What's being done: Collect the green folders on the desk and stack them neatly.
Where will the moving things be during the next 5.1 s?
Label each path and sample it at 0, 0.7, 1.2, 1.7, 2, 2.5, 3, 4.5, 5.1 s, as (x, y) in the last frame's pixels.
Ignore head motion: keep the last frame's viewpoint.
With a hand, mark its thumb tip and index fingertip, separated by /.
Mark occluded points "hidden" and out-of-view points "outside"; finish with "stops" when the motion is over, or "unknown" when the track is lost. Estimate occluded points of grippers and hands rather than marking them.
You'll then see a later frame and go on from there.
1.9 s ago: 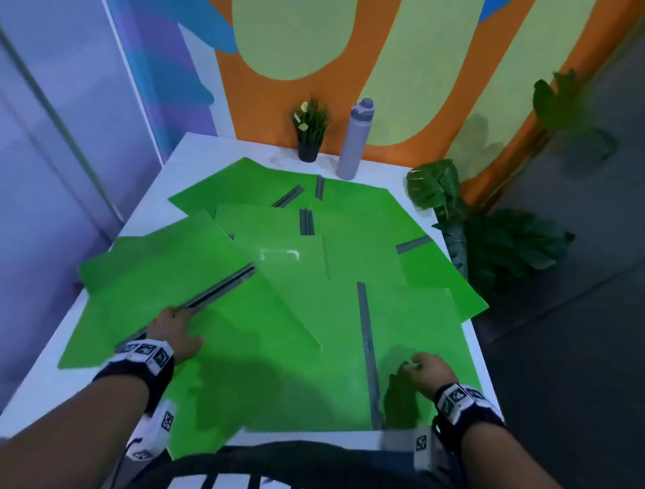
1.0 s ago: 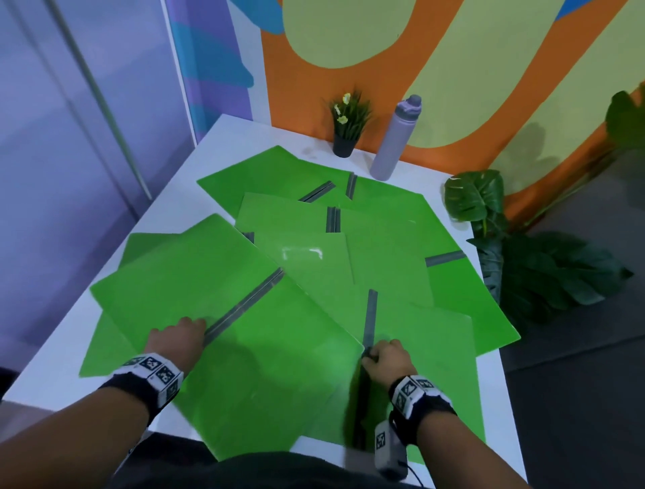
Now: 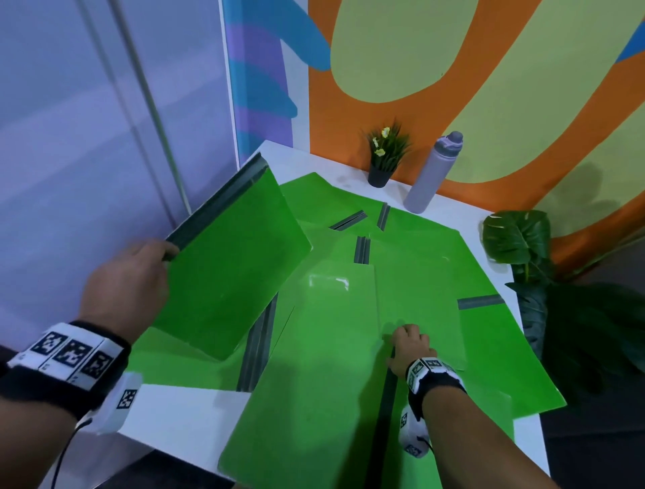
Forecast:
green folder with grey spine: (230, 264) (306, 239) (301, 245) hidden hidden hidden hidden hidden hidden
green folder with grey spine: (363, 403) (347, 323) (340, 291) (347, 314) (349, 334) (349, 322) (354, 378) (340, 322) (339, 343)
green folder with grey spine: (252, 348) (252, 348) (252, 348) (252, 348) (252, 348) (252, 348) (242, 334) (235, 340) (262, 337)
left hand: (160, 265)/(170, 250) (276, 303)/(259, 271) (256, 317)/(261, 301) (277, 327)/(273, 298) (289, 327)/(285, 307) (278, 322)/(276, 303) (253, 384)/(249, 335) (275, 313)/(281, 305) (266, 319)/(278, 320)
right hand: (392, 360)/(394, 339) (409, 225)/(410, 222) (397, 255)/(435, 223) (399, 332)/(429, 322) (409, 344)/(434, 323) (399, 333)/(432, 320) (401, 375)/(427, 358) (394, 324)/(418, 307) (399, 335)/(412, 318)

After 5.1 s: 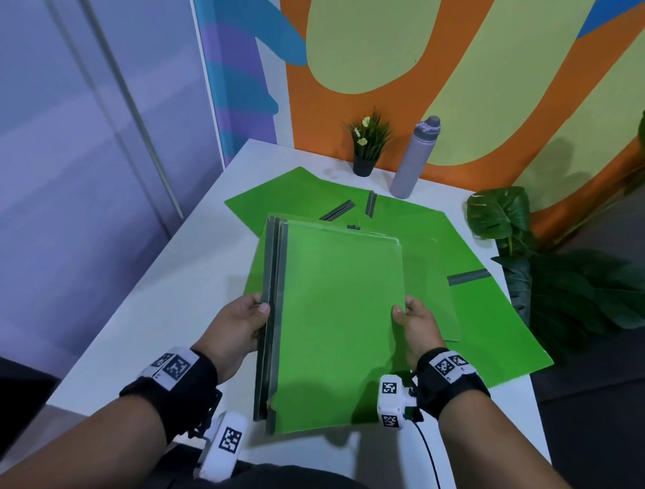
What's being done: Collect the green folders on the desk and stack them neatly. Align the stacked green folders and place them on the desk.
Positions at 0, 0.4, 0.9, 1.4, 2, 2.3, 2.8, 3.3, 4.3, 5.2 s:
green folder with grey spine: (338, 325) (348, 331) (342, 306) (333, 309) (301, 321) (278, 325) (243, 290) (224, 278) hidden hidden
green folder with grey spine: (267, 308) (260, 307) (248, 311) (248, 291) hidden hidden hidden hidden hidden hidden
green folder with grey spine: (423, 282) (423, 282) (423, 282) (423, 282) (423, 282) (358, 274) (351, 251) (317, 247) (310, 279) (299, 291)
left hand: (267, 307)/(278, 307) (251, 299)/(260, 287) (256, 291)/(241, 268) (256, 294)/(261, 284) (253, 307)/(240, 295) (234, 313)/(222, 301) (203, 283)/(187, 279) (211, 262)/(201, 260) (250, 308)/(248, 259) (239, 291)/(228, 270)
right hand: (394, 311)/(405, 296) (402, 311)/(405, 291) (402, 304)/(413, 281) (389, 306)/(390, 290) (380, 296)/(381, 292) (420, 328)/(454, 323) (436, 297)/(450, 283) (400, 285)/(413, 268) (362, 317)/(365, 280) (357, 317)/(358, 279)

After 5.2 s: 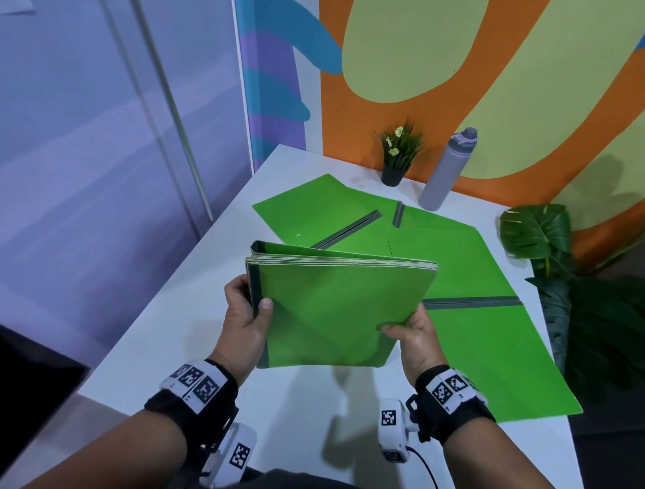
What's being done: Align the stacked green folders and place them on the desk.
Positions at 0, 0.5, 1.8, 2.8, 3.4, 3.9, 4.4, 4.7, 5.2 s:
green folder with grey spine: (335, 311) (306, 308) (280, 306) (266, 312) (372, 344) (381, 388) (380, 390) (386, 358) (374, 304)
green folder with grey spine: (333, 224) (333, 224) (333, 224) (333, 224) (333, 224) (257, 336) (251, 335) (272, 291) (270, 291)
green folder with grey spine: (464, 305) (464, 305) (436, 345) (410, 350) (499, 408) stops
left hand: (268, 301)/(257, 278) (251, 325)/(247, 304) (237, 304)/(224, 299) (223, 307)/(212, 300) (304, 304)/(304, 305) (254, 335)/(248, 324) (241, 336)/(254, 312) (218, 268)/(242, 238) (245, 292)/(257, 266)
right hand: (383, 334)/(386, 294) (358, 313)/(380, 280) (377, 324)/(383, 307) (347, 281)/(353, 271) (424, 349)/(441, 329) (434, 407)/(454, 395) (431, 406)/(450, 395) (442, 378)/(460, 362) (426, 335)/(449, 319)

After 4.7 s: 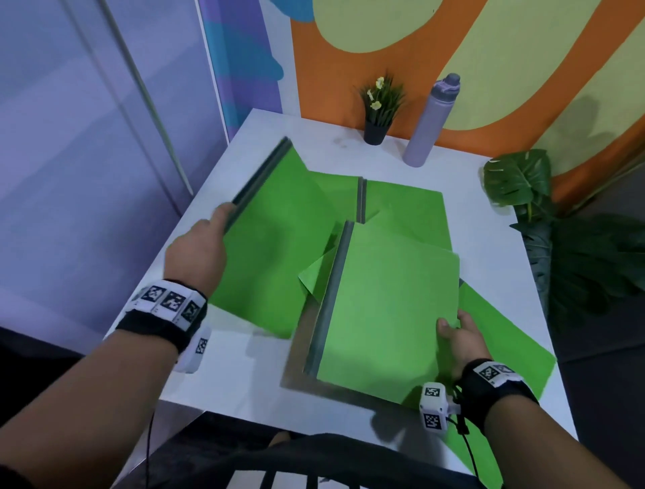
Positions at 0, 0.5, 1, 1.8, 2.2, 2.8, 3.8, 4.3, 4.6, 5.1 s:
green folder with grey spine: (385, 311) (370, 259) (355, 289) (297, 275) (312, 292) (308, 296) (287, 277) (267, 306) hidden hidden
green folder with grey spine: (274, 242) (279, 227) (331, 179) hidden hidden hidden hidden hidden hidden hidden
green folder with grey spine: (499, 348) (499, 348) (499, 348) (416, 306) (415, 305) (396, 268) (389, 254) (325, 280) (316, 291) (276, 268)
left hand: (209, 237)/(229, 204) (241, 258)/(250, 230) (306, 294)/(296, 264) (254, 286)/(241, 263) (267, 298)/(256, 275) (263, 302)/(253, 281) (242, 289)/(227, 273) (265, 291)/(257, 286) (287, 305)/(251, 292) (234, 296)/(214, 275)
right hand: (440, 322)/(455, 307) (424, 283)/(444, 266) (408, 300)/(425, 276) (430, 335)/(430, 302) (425, 342)/(459, 333) (418, 309)/(423, 292) (433, 254)/(432, 254) (328, 320)/(318, 316) (329, 355)/(306, 358) (382, 285)/(379, 261)

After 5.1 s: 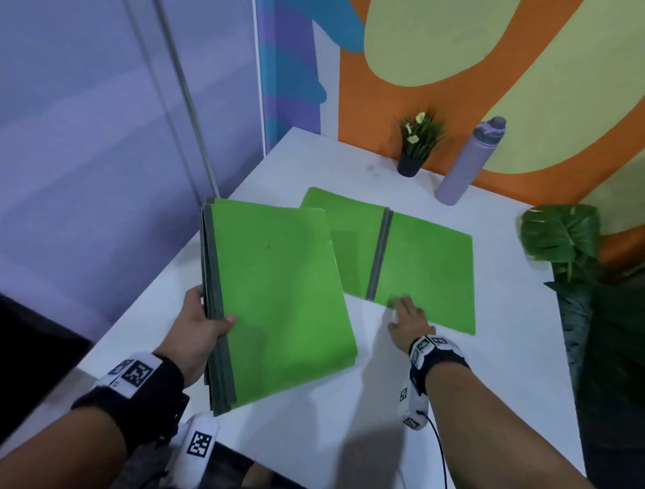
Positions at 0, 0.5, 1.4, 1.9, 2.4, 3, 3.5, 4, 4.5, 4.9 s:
green folder with grey spine: (277, 297) (289, 303) (388, 340) (371, 350) (377, 312) (372, 304) (361, 283) (366, 323) (366, 334) (366, 332)
green folder with grey spine: (381, 255) (388, 324) (283, 336) (261, 335) (294, 274) (298, 267) (357, 209) (390, 254) hidden hidden
left hand: (235, 313)/(220, 289) (242, 313)/(233, 289) (231, 362)/(243, 315) (246, 337)/(242, 336) (242, 273)/(257, 248) (274, 328)/(286, 296) (276, 307)/(282, 274) (305, 326)/(301, 271) (296, 324)/(292, 254) (288, 310)/(275, 269)
right hand: (392, 325)/(393, 298) (374, 368)/(365, 365) (439, 363)/(442, 344) (422, 366)/(425, 351) (429, 344)/(436, 331) (417, 334)/(428, 324) (416, 324)/(421, 298) (424, 339)/(439, 304) (427, 356)/(436, 310) (424, 347)/(431, 322)

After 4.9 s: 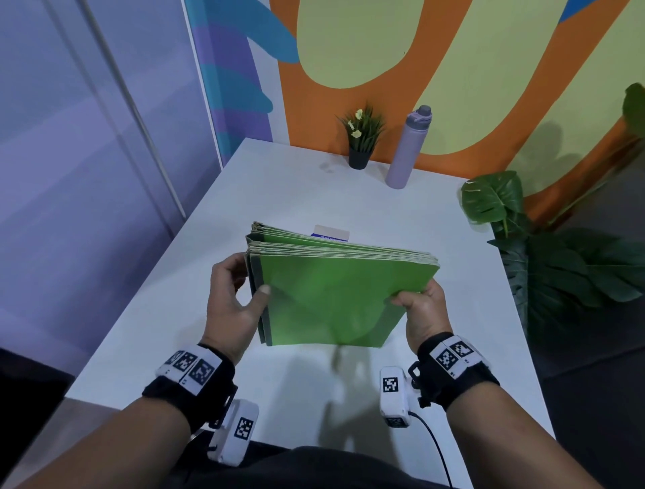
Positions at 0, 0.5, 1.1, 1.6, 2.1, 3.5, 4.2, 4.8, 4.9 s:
left hand: (266, 290)/(249, 255) (251, 267)/(258, 262) (252, 255)/(264, 251) (261, 271)/(239, 241) (260, 270)/(253, 245) (268, 306)/(265, 299) (275, 282)/(264, 241) (278, 272)/(268, 237) (279, 264)/(266, 238)

